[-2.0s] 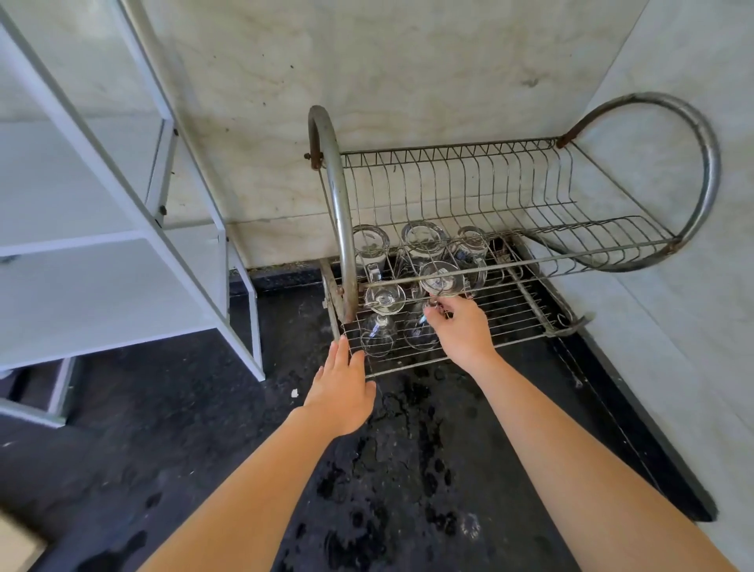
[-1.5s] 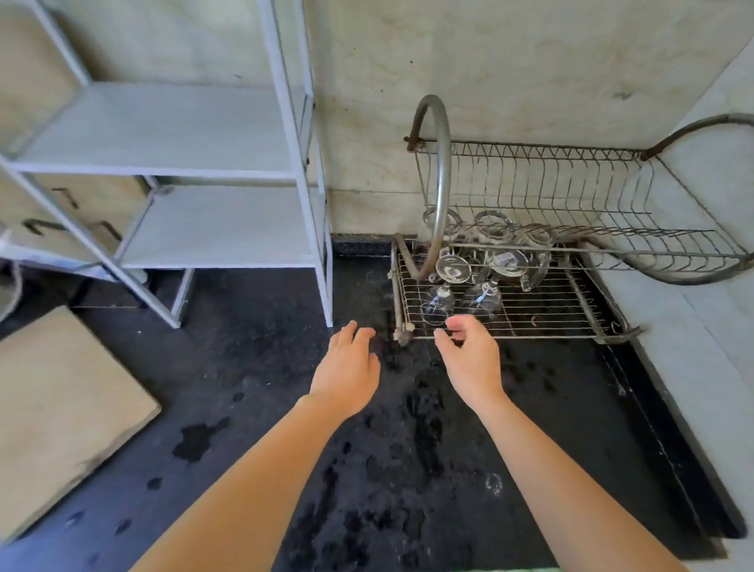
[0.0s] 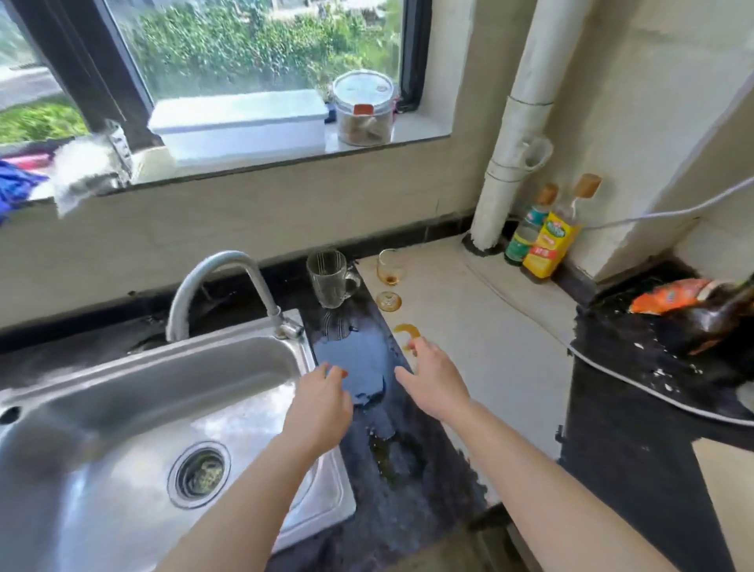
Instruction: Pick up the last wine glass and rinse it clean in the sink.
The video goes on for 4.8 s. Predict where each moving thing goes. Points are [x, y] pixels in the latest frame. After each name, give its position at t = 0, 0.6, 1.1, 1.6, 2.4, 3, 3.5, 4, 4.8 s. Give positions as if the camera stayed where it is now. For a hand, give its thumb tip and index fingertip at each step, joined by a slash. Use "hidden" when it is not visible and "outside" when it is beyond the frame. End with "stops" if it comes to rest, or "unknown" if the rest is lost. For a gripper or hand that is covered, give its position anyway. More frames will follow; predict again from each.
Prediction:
small wine glass: [389, 280] [387, 264] [286, 318] [206, 379] [190, 390] [188, 394] [187, 399] [189, 390] [184, 371]
left hand: [342, 386]/[343, 370] [372, 298]/[383, 266] [312, 347]/[297, 326] [231, 406]/[218, 388] [224, 415]/[206, 396] [223, 417]/[215, 398] [219, 430]/[222, 419] [200, 417]/[207, 434] [188, 381]/[195, 392]
right hand: [397, 364]/[406, 345] [388, 282]/[390, 249] [288, 328]/[292, 305] [291, 326]/[293, 329] [293, 330]/[292, 325] [192, 404]/[218, 374] [188, 411]/[200, 388] [207, 367]/[212, 378] [221, 339]/[212, 351]

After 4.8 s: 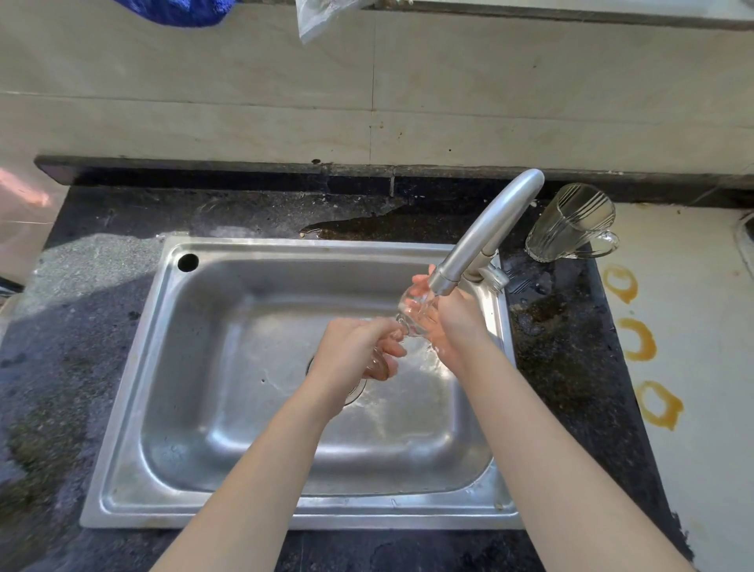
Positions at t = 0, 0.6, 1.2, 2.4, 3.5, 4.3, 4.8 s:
small wine glass: [409, 317] [433, 334] [430, 325] [397, 320] [398, 329] [411, 299] [407, 337]
left hand: [397, 321]/[404, 338] [419, 293]/[432, 316] [411, 290]/[404, 304] [364, 297]/[371, 315] [387, 334]/[383, 330] [453, 322]/[432, 298] [436, 326]/[416, 313]
right hand: [425, 270]/[413, 282] [435, 313]/[417, 328] [436, 298]/[423, 304] [417, 265]/[403, 272] [400, 288]/[404, 325] [485, 311]/[480, 307] [496, 277]/[492, 278]

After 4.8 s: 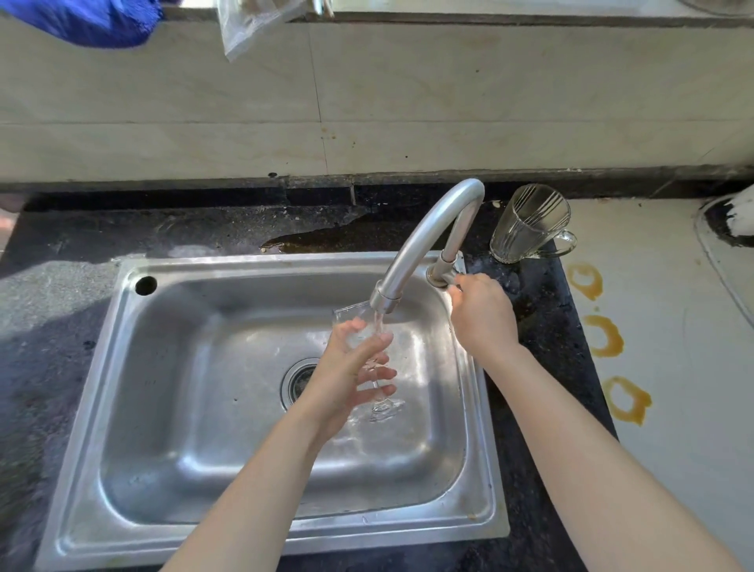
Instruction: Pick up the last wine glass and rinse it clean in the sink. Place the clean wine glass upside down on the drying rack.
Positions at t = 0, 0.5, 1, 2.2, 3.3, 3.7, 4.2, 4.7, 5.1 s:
small wine glass: [366, 351] [374, 344] [395, 397] [363, 560] hidden hidden hidden hidden hidden
left hand: [394, 339]/[376, 325] [375, 307]/[375, 316] [374, 354]/[373, 364] [308, 454]/[334, 391] unknown
right hand: [457, 282]/[455, 284] [482, 293]/[493, 281] [417, 362]/[436, 370] [420, 460]/[430, 464] unknown

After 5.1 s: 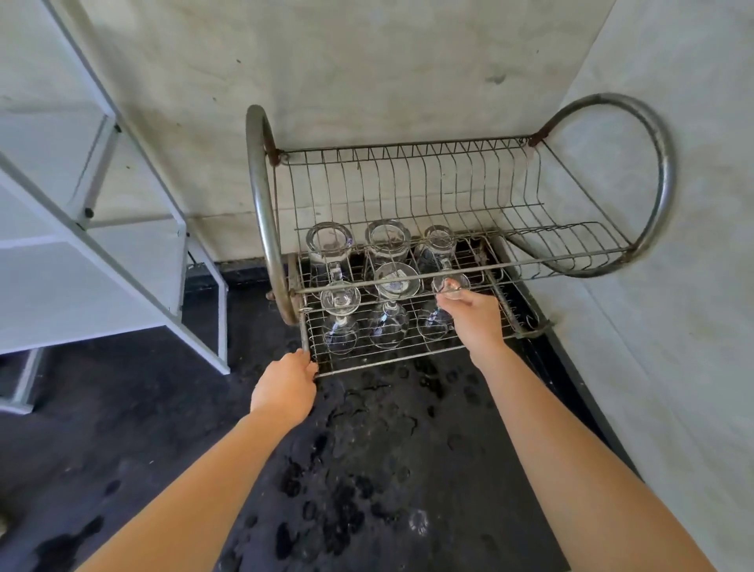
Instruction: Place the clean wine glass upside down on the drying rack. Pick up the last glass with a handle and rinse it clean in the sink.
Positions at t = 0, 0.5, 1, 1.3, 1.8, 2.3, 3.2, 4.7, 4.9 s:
small wine glass: [442, 308] [438, 309] [406, 331] hidden hidden hidden hidden hidden hidden
left hand: [304, 364]/[307, 371] [307, 362]/[307, 370] [135, 473]/[145, 443] outside unknown
right hand: [436, 296]/[434, 299] [440, 310]/[455, 301] [227, 447]/[228, 444] outside unknown

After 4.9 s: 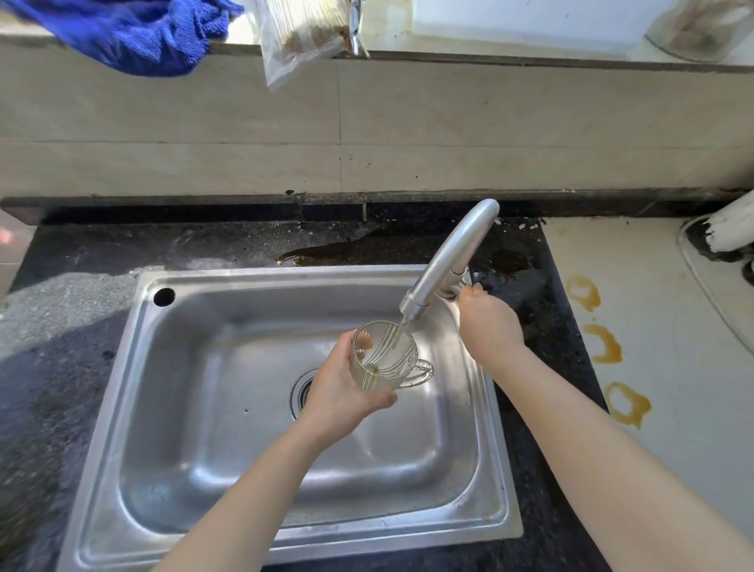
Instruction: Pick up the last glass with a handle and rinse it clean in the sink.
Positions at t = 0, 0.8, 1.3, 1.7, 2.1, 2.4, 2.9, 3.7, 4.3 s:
ribbed glass mug with handle: [384, 359] [377, 360] [391, 347] [374, 357] [378, 356] [392, 353] [407, 348] [382, 330] [365, 335]
left hand: [396, 396]/[375, 344] [388, 400]/[380, 338] [397, 390]/[393, 327] [387, 391]/[378, 340] [383, 323]/[392, 337] [384, 309]/[391, 323] [433, 302]/[419, 302] [359, 309]/[353, 325] [338, 305]/[341, 321]
right hand: [469, 312]/[467, 292] [412, 367]/[414, 389] [422, 348]/[427, 374] [408, 342]/[418, 373] [410, 323]/[412, 342] [427, 316]/[425, 340] [453, 306]/[439, 337] [414, 293]/[397, 302] [377, 295]/[382, 311]

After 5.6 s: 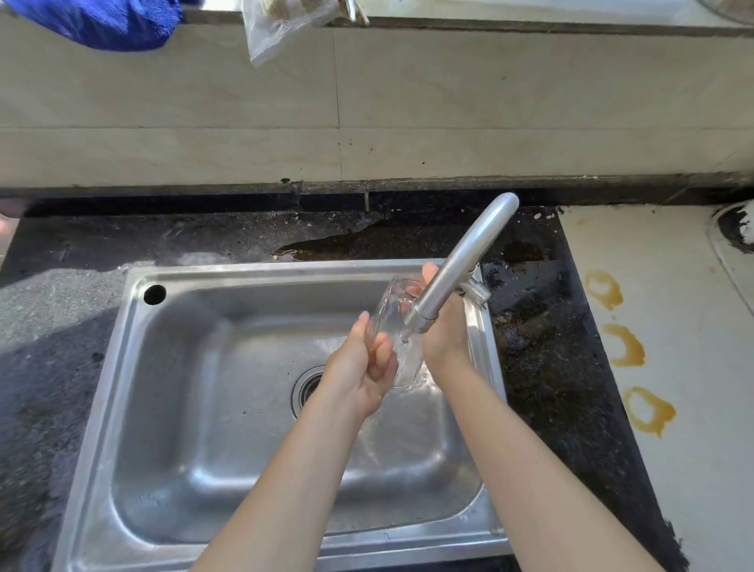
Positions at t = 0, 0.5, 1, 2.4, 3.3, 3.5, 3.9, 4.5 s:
ribbed glass mug with handle: [401, 333] [423, 341] [409, 338] [386, 354] [370, 374] [369, 397] [382, 473] outside
left hand: [372, 315]/[381, 329] [392, 309]/[388, 320] [424, 292]/[408, 310] [359, 314]/[390, 347] [382, 337]/[361, 327] [396, 385]/[366, 350] [436, 523]/[405, 413] outside
right hand: [425, 272]/[405, 299] [474, 292]/[440, 293] [456, 291]/[438, 320] [478, 297]/[481, 294] [432, 361]/[421, 333] [412, 382]/[408, 390] [415, 472]/[437, 486] outside

